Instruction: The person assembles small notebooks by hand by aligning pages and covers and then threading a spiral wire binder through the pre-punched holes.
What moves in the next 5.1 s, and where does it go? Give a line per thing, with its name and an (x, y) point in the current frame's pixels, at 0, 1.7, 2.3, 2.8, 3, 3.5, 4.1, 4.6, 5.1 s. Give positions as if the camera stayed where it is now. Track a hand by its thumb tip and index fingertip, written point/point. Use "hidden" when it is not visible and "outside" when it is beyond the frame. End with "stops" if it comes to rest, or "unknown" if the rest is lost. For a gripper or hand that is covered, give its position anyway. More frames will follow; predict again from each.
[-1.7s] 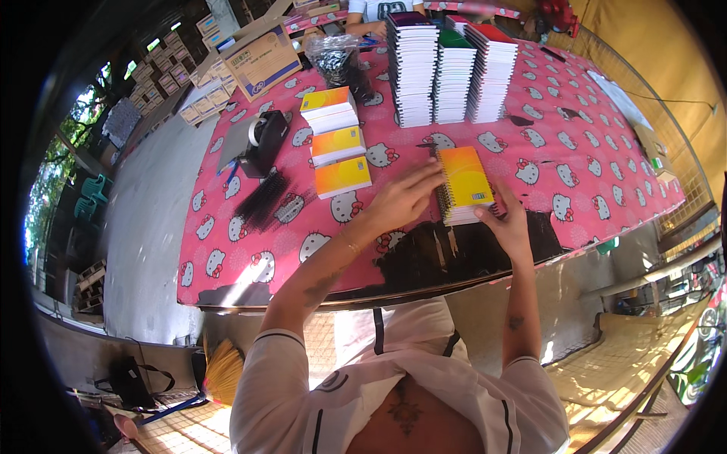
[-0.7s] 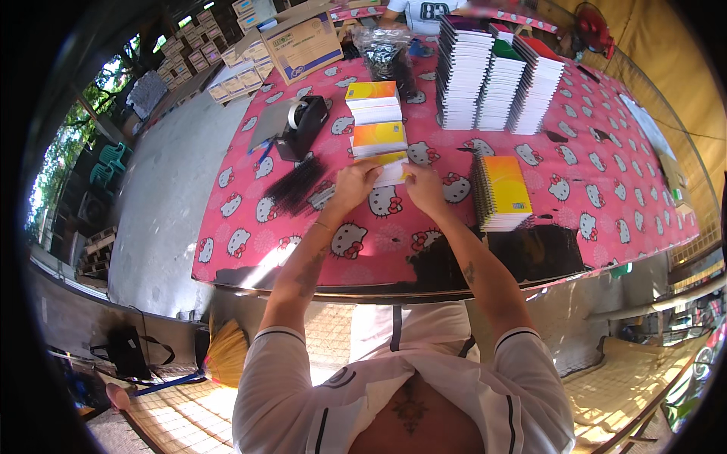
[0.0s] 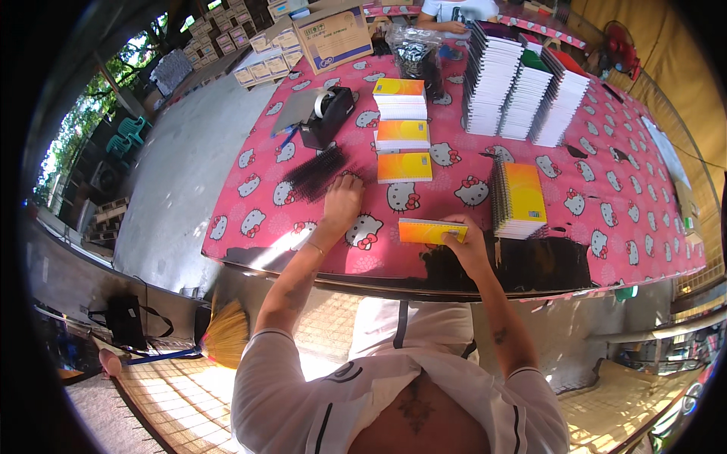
yellow-orange notebook: (432, 232) (430, 241) (429, 249) (427, 246) (426, 246) (425, 252) (429, 250) (416, 245) (420, 246)
black spiral wire: hidden (398, 221) (415, 227) (409, 235) (413, 239) hidden hidden (416, 236) (421, 238)
left hand: (362, 190)/(359, 184) (405, 230)/(406, 218) (426, 248)/(405, 203) (424, 266)/(422, 236) (423, 257)/(421, 225) (439, 281)/(425, 233) (433, 269)/(429, 234) (446, 278)/(435, 231) (439, 268)/(438, 243)
right hand: (443, 235)/(446, 223) (443, 244)/(439, 234) (436, 249)/(435, 236) (436, 251)/(431, 237) (433, 254)/(428, 241) (427, 260)/(423, 244) (428, 257)/(425, 245) stops

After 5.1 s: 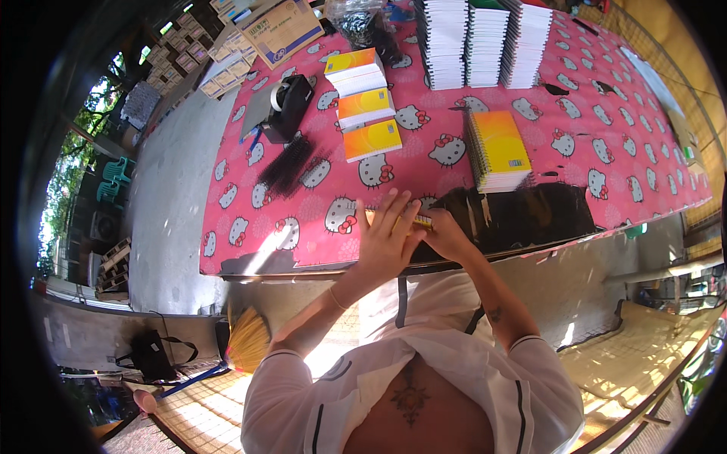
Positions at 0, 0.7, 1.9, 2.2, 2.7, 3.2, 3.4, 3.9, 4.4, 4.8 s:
yellow-orange notebook: (399, 219) (424, 219) (501, 139) stops
yellow-orange notebook: (371, 140) (371, 140) (375, 135) (377, 134) (377, 134) (407, 208) stops
black spiral wire: (398, 211) (422, 203) (481, 142) stops
black spiral wire: hidden hidden hidden hidden hidden hidden (303, 163) (342, 213) (342, 208) (344, 206)
left hand: (423, 239)/(416, 212) (414, 218)/(418, 202) (373, 150)/(375, 143) (376, 146)/(378, 141) (370, 140)/(371, 132) (323, 165)/(319, 162) (326, 161)/(323, 157) (359, 205)/(358, 197) stops
right hand: (410, 230)/(408, 218) (442, 208)/(446, 192) (415, 201)/(411, 183) (401, 164)/(405, 145) (400, 139)/(399, 114) (423, 207)/(422, 189) (419, 208)/(417, 196) (419, 209)/(410, 197) stops

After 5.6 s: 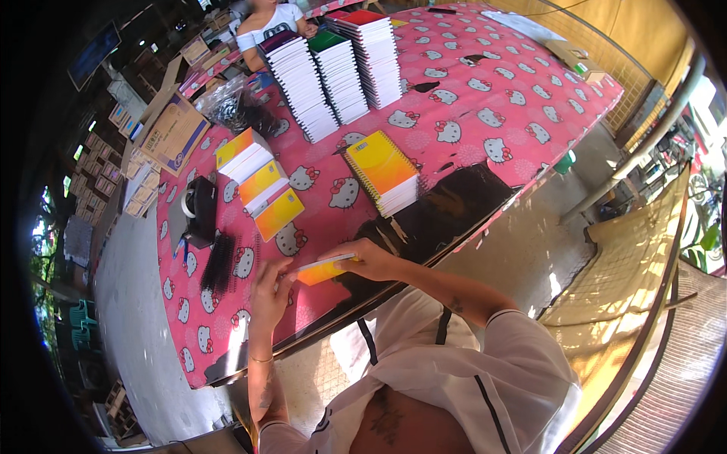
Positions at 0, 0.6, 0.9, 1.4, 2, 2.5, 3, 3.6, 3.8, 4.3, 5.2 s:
yellow-orange notebook: (323, 270) (325, 282) (323, 282) (331, 285) (333, 278) (328, 274) (332, 278) (324, 286) (320, 283) (330, 281) (323, 283)
black spiral wire: (278, 278) (281, 277) (285, 276) (305, 278) (313, 280) (310, 269) (310, 276) (310, 285) (299, 285) (306, 283) (305, 282)
left hand: (293, 271)/(290, 264) (294, 275)/(288, 266) (294, 275)/(287, 274) (324, 286)/(277, 265) (334, 295)/(305, 267) (354, 297)/(313, 269) (352, 282)/(308, 258) (365, 292)/(330, 262) (351, 279)/(325, 250) (334, 276)/(329, 272) (347, 283)/(333, 254)
right hand: (336, 267)/(321, 257) (337, 278)/(324, 266) (335, 276)/(323, 262) (339, 276)/(329, 264) (341, 280)/(328, 271) (339, 273)/(329, 264) (340, 283)/(328, 273) (341, 283)/(330, 275) (340, 287)/(331, 277) (335, 288)/(337, 281) (340, 286)/(337, 278)

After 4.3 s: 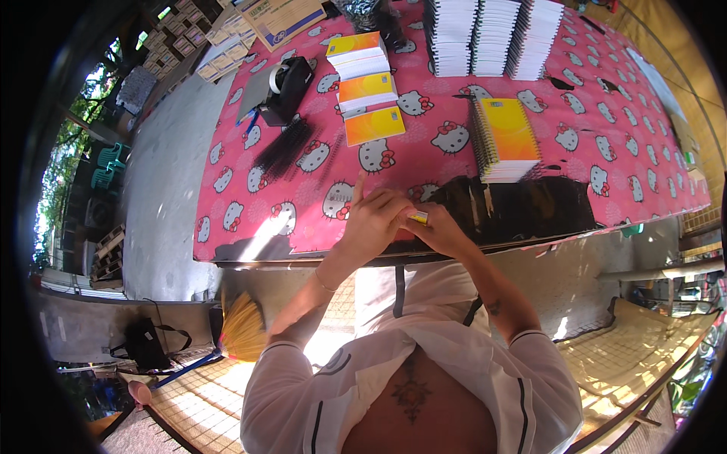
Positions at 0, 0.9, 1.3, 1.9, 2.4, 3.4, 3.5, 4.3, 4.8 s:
yellow-orange notebook: (403, 216) (395, 213) (405, 212) (414, 226) (518, 102) (509, 126) stops
yellow-orange notebook: (375, 126) (375, 126) (375, 126) (375, 126) (375, 126) (381, 119) (379, 119) (385, 122) (406, 178)
black spiral wire: (487, 131) (487, 131) (487, 131) (487, 131) (490, 107) hidden hidden hidden hidden
black spiral wire: (375, 205) (374, 204) (385, 204) (415, 212) (541, 97) (487, 128) stops
left hand: (409, 212)/(406, 206) (417, 226)/(421, 190) (413, 218)/(415, 195) (415, 222)/(418, 207) (481, 131)/(496, 123) (384, 128)/(385, 118) (378, 126)/(379, 119) (377, 117)/(373, 117) (389, 175)/(394, 157)
right hand: (401, 223)/(405, 217) (406, 224)/(407, 215) (405, 224)/(404, 210) (432, 220)/(436, 214) (517, 162)/(543, 129) (532, 242)/(526, 233) (468, 155)/(453, 136) (403, 128)/(397, 113) (416, 174)/(416, 152)

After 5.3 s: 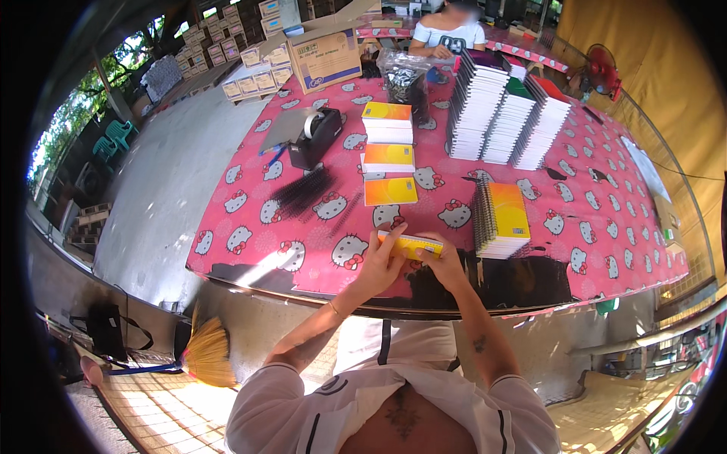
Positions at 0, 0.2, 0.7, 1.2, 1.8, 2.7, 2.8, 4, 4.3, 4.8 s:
yellow-orange notebook: (411, 246) (407, 246) (412, 248) (411, 248) (412, 260) (417, 264) (417, 266) (408, 268) stops
black spiral wire: hidden (330, 199) (358, 237) (361, 231) (372, 239) (388, 240) (390, 241) (385, 256) (396, 252) (402, 256)
left hand: (400, 245)/(400, 221) (351, 200)/(347, 183) (374, 236)/(373, 229) (374, 229)/(371, 226) (387, 249)/(386, 237) (403, 279)/(386, 239) (405, 281)/(386, 241) (385, 265)/(385, 254) (407, 311)/(394, 270) (417, 285)/(400, 241)
right hand: (418, 250)/(418, 238) (418, 249)/(414, 238) (421, 251)/(416, 242) (420, 251)/(416, 242) (421, 261)/(417, 251) (420, 266)/(417, 253) (419, 267)/(416, 253) (412, 275)/(408, 262) (411, 274)/(408, 260) (406, 276)/(404, 262)

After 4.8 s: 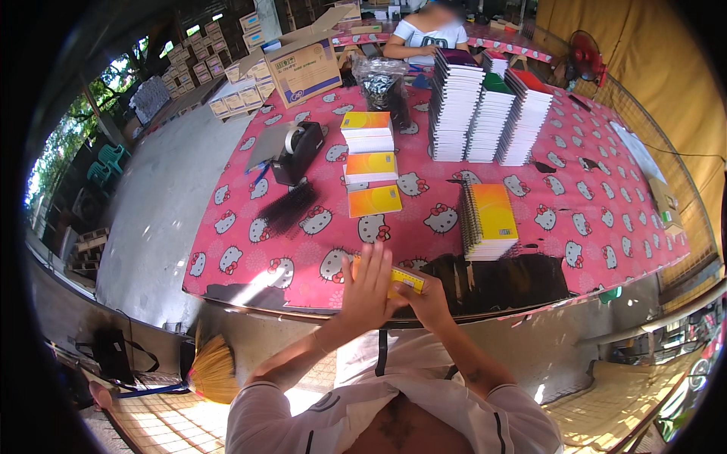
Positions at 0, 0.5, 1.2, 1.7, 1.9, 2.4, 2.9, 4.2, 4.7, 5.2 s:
yellow-orange notebook: (394, 279) (398, 282) (389, 282) (388, 281) (391, 285) (383, 277) (395, 286) (493, 207) stops
yellow-orange notebook: (374, 201) (374, 201) (374, 201) (374, 201) (374, 201) (374, 201) (374, 201) (374, 201) (376, 300) (367, 265)
black spiral wire: (389, 267) (390, 275) (379, 276) (378, 273) (376, 275) (371, 264) (388, 277) (473, 208) stops
left hand: (406, 295)/(385, 252) (390, 281)/(392, 270) (416, 303)/(393, 258) (403, 294)/(398, 268) (400, 291)/(399, 263) (413, 310)/(401, 267) (399, 285)/(401, 277) (468, 172)/(462, 155) (383, 323)/(389, 295) (317, 197)/(312, 192)
right hand: (394, 287)/(391, 273) (398, 287)/(394, 276) (396, 290)/(391, 276) (393, 290)/(393, 280) (393, 291)/(394, 283) (397, 282)/(397, 272) (397, 290)/(399, 273) (537, 213)/(545, 200) (399, 331)/(390, 296) (382, 274)/(383, 257)

